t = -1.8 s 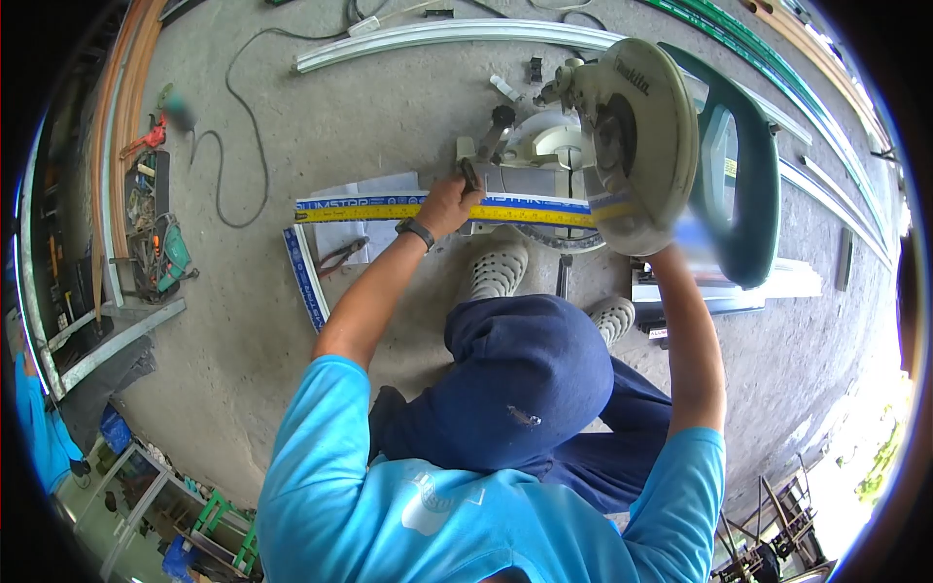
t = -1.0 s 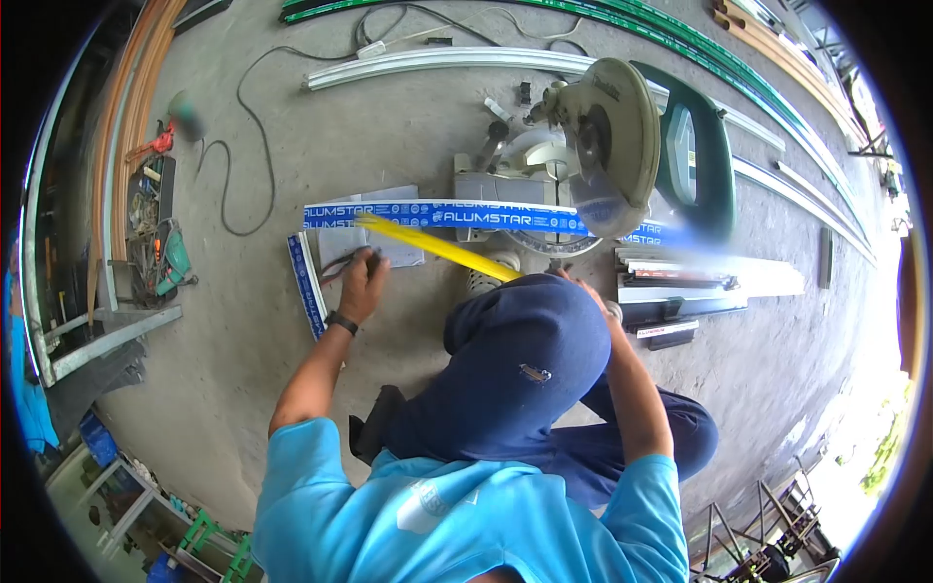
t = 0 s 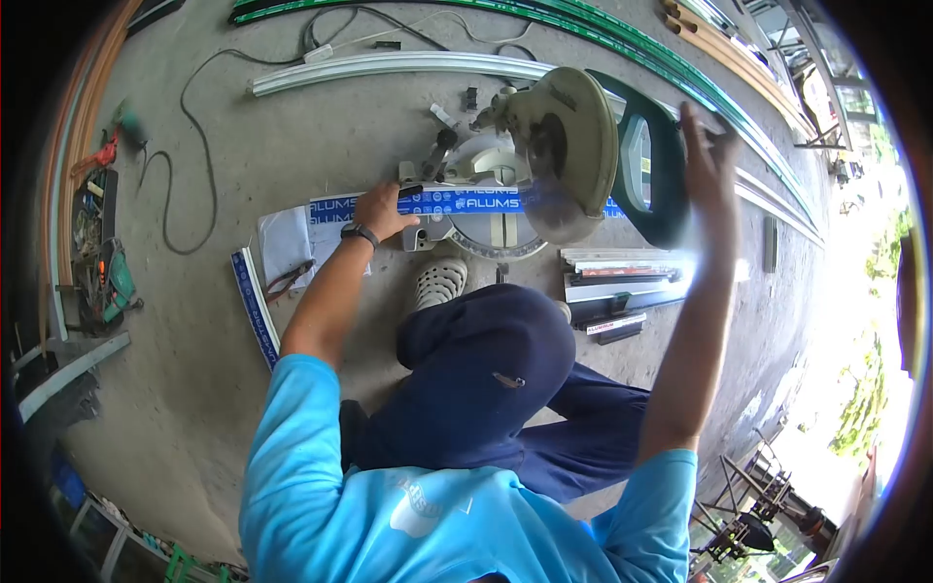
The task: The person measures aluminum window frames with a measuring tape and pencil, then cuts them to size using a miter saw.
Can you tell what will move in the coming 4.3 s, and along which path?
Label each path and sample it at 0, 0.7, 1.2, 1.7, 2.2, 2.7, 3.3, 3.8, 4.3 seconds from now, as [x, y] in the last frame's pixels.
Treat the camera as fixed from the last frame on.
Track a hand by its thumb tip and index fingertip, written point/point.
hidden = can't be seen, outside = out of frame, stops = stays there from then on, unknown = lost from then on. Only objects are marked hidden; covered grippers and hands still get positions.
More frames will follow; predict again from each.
miter saw with teal handle: [583, 157] [562, 192] [555, 189] [553, 188] [550, 189] stops
right hand: [679, 116]/[706, 113] [643, 233]/[603, 235] [630, 246]/[593, 245] [626, 250]/[589, 248] [624, 252]/[587, 249] unknown

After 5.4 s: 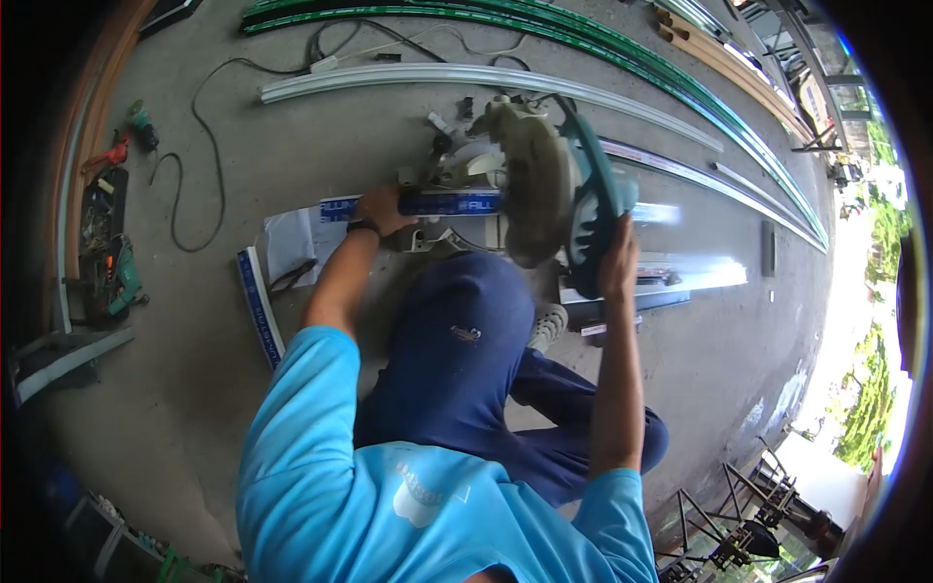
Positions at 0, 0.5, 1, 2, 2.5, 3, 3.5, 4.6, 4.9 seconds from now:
black marking pencil: [408, 192] [333, 244] [274, 291] hidden hidden hidden [331, 242] [388, 72] [398, 7]
aluminum profile with blue film: [649, 213] [649, 213] [649, 213] [626, 220] [620, 216] [666, 300] [658, 284] [631, 291] [631, 291]
short aluminum piece with blue film: [415, 204] [256, 282] [266, 319] [266, 307] stops
long white aluminum profile: [503, 77] [503, 77] [503, 77] [503, 77] [503, 77] [503, 77] [503, 77] [521, 77] [555, 39]
miter saw with teal handle: [554, 189] [545, 167] [580, 171] [569, 155] stops
left hand: [419, 220]/[405, 194] [274, 311]/[257, 316] [294, 295]/[271, 292] [340, 307]/[334, 301] [322, 307]/[321, 306] [329, 300]/[325, 297] [347, 240]/[333, 241] [381, 87]/[382, 66] [393, 23]/outside
right hand: [630, 216]/[594, 227] [656, 145]/[659, 134] [642, 126]/[679, 99] [558, 211]/[565, 222] [558, 206]/[555, 211] [607, 292]/[612, 306] [659, 272]/[658, 280] [652, 159]/[665, 131] [657, 155]/[673, 128]

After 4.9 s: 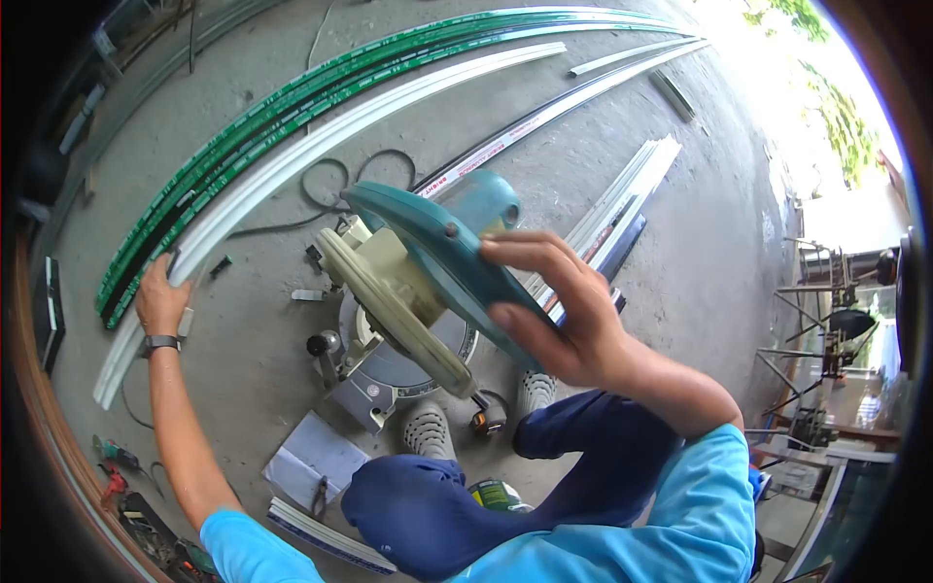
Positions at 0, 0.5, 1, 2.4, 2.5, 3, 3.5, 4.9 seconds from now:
yellow tape measure: [488, 418] [488, 418] [488, 418] hidden hidden [440, 400] [431, 420] [339, 421]
black marking pencil: [171, 264] hidden outside [335, 423] [334, 431] [415, 436] hidden [247, 508]
long white aluminum profile: [313, 143] [287, 16] [472, 386] [408, 360] [406, 369] [396, 379] [396, 379] [393, 366]
right hand: [498, 318]/[492, 250] [610, 7]/[511, 27] [727, 245]/[673, 213] [479, 414]/[472, 400] [486, 430]/[471, 418] [473, 429]/[454, 414] [452, 435]/[430, 417] [450, 373]/[434, 364]

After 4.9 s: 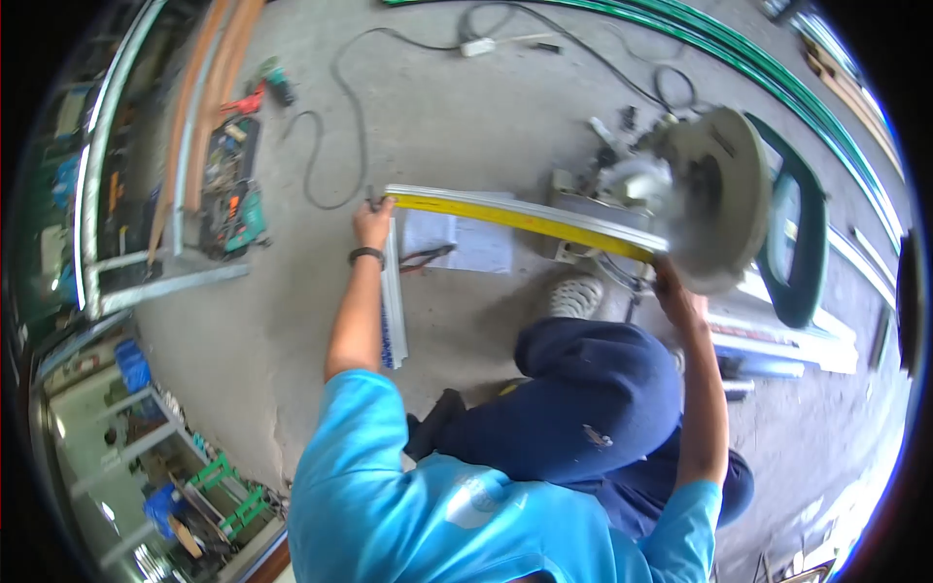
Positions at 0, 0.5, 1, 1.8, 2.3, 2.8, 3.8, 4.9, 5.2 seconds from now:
yellow tape measure: [532, 223] [541, 225] [541, 230] [543, 232] [537, 233] [524, 230] [537, 234] [529, 228] [501, 244]
black marking pencil: [372, 197] [488, 202] [490, 197] [546, 195] [558, 201] [565, 199] [559, 202] [552, 203] [478, 261]
long white aluminum profile: [627, 233] [629, 235] [631, 240] [629, 239] [627, 239] [605, 232] [632, 238] [631, 238] [621, 241]
left hand: [393, 198]/[384, 204] [484, 226]/[485, 198] [502, 215]/[495, 198] [564, 213]/[563, 213] [571, 219]/[567, 219] [574, 218]/[566, 219] [574, 219]/[571, 218] [570, 215]/[567, 212] [489, 271]/[485, 268]
right hand: [659, 282]/[659, 264] [653, 271]/[650, 254] [645, 264]/[638, 250] [646, 261]/[638, 250] [644, 273]/[636, 249] [645, 262]/[638, 252] [641, 263]/[637, 250] [641, 261]/[635, 250] [625, 275]/[618, 268]

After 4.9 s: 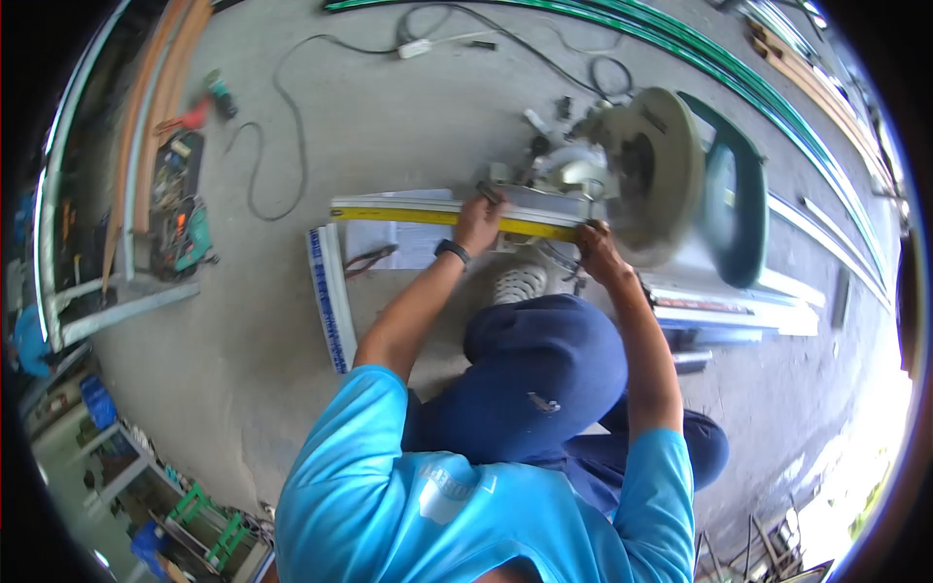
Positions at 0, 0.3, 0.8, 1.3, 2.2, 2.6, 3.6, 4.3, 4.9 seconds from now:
yellow tape measure: [466, 220] [435, 239] hidden hidden hidden hidden hidden hidden hidden
black marking pencil: [488, 194] [418, 256] [393, 213] [393, 211] [425, 214] [460, 211] [442, 204] [497, 198] [497, 199]
long white aluminum profile: [569, 222] [559, 224] [560, 233] [567, 235] [587, 228] [606, 228] [591, 222] [596, 212] [592, 212]
miter saw with teal handle: [671, 182] [671, 182] [671, 182] [671, 182] [671, 182] [671, 182] [671, 182] [668, 201] [652, 213]
left hand: [507, 205]/[504, 201] [429, 265]/[426, 262] [402, 231]/[386, 216] [376, 221]/[374, 207] [420, 231]/[414, 205] [455, 229]/[449, 203] [445, 223]/[430, 196] [501, 215]/[486, 190] [499, 218]/[485, 190]
right hand: [582, 243]/[575, 233] [566, 257]/[558, 251] [550, 295]/[552, 277] [574, 279]/[588, 263] [583, 254]/[604, 249] [580, 267]/[600, 254] [587, 329]/[593, 314] [763, 205]/[717, 210] [727, 262]/[684, 260]

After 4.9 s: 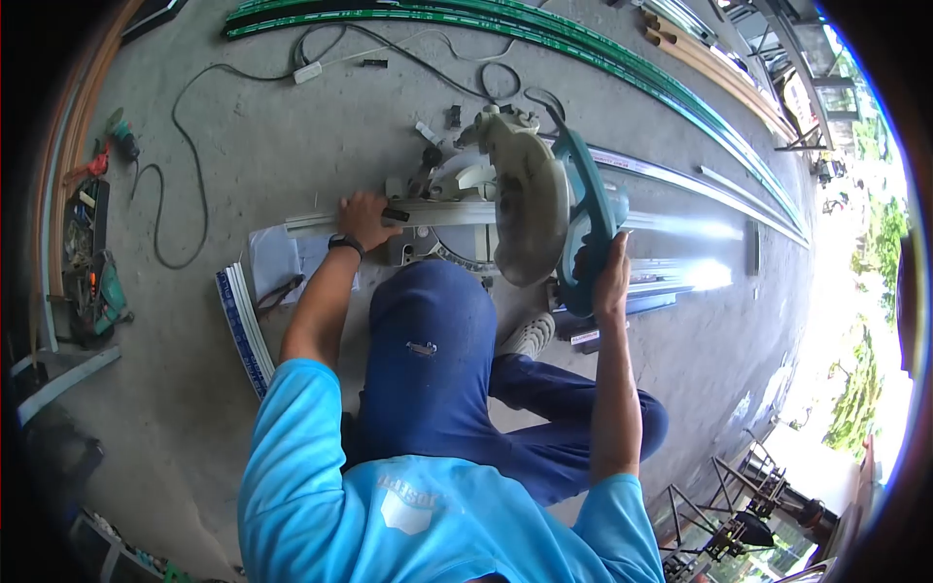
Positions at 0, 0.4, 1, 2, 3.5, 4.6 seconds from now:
yellow tape measure: hidden hidden [498, 358] [498, 358] [446, 283] [412, 287]
long white aluminum profile: [488, 213] [491, 214] [672, 239] [644, 237] [686, 233] [686, 233]
short white aluminum piece: hidden hidden hidden [309, 223] [382, 232] [382, 232]
miter saw with teal handle: [547, 204] [540, 210] [542, 209] [528, 203] [564, 169] [564, 169]
left hand: [399, 233]/[383, 208] [400, 232]/[386, 205] [391, 227]/[376, 201] [365, 211]/[363, 199] [452, 290]/[455, 289] [382, 265]/[380, 270]
right hand: [626, 235]/[584, 241] [610, 257]/[572, 257] [610, 267]/[587, 271] [585, 273]/[571, 272] [472, 320]/[472, 307] [495, 316]/[489, 298]

